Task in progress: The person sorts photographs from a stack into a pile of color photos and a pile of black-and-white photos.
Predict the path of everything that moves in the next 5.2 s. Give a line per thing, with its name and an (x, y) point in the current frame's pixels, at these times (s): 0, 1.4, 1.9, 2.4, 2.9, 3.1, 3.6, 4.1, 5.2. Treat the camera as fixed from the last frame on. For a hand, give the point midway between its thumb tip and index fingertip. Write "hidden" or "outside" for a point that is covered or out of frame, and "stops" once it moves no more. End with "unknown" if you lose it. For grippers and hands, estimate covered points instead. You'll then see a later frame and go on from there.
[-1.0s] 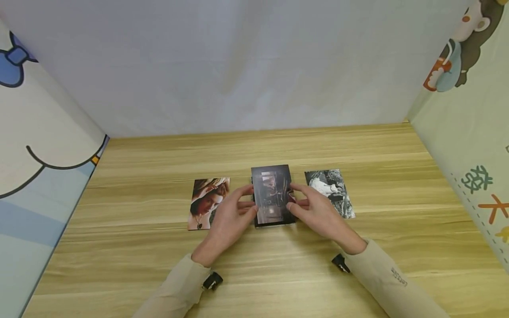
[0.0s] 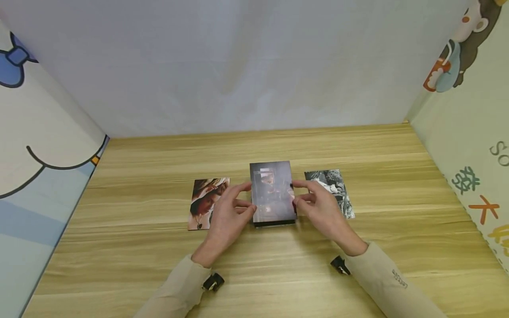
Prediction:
dark color photo of a vintage car: (272, 191) (267, 188) (260, 188) (253, 188) (246, 187) (243, 187) (233, 187) (223, 189) (207, 195)
left hand: (251, 193) (244, 192) (237, 191) (230, 190) (223, 189) (220, 189) (211, 190) (201, 191) (187, 193)
right hand: (287, 191) (285, 185) (278, 185) (272, 185) (265, 183) (262, 183) (252, 183) (243, 184) (226, 186)

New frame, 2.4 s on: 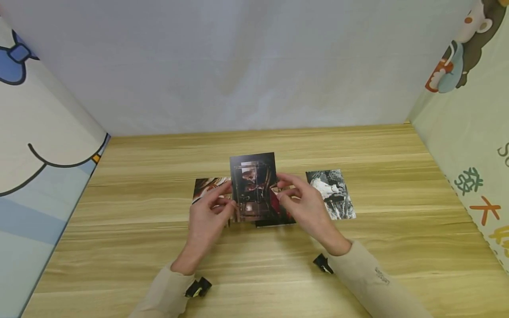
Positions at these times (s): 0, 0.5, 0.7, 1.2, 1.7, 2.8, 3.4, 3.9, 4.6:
dark color photo of a vintage car: (254, 187) (247, 186) (244, 186) (235, 186) (224, 189) (208, 194) (208, 196) stops
left hand: (231, 190) (224, 189) (222, 188) (212, 189) (203, 191) (188, 192) stops
right hand: (274, 184) (267, 183) (264, 183) (254, 183) (245, 183) (227, 186) stops

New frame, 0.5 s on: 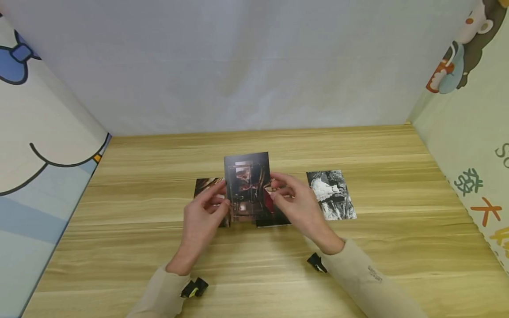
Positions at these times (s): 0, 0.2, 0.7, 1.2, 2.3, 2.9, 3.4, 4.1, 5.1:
dark color photo of a vintage car: (248, 186) (245, 186) (236, 186) (225, 189) (209, 194) (209, 196) (208, 198) stops
left hand: (225, 189) (223, 188) (213, 189) (204, 190) (189, 192) (188, 192) (188, 194) (190, 195) (191, 198)
right hand: (268, 183) (264, 183) (255, 183) (245, 183) (228, 186) (228, 187) (225, 188) (226, 189) (225, 193)

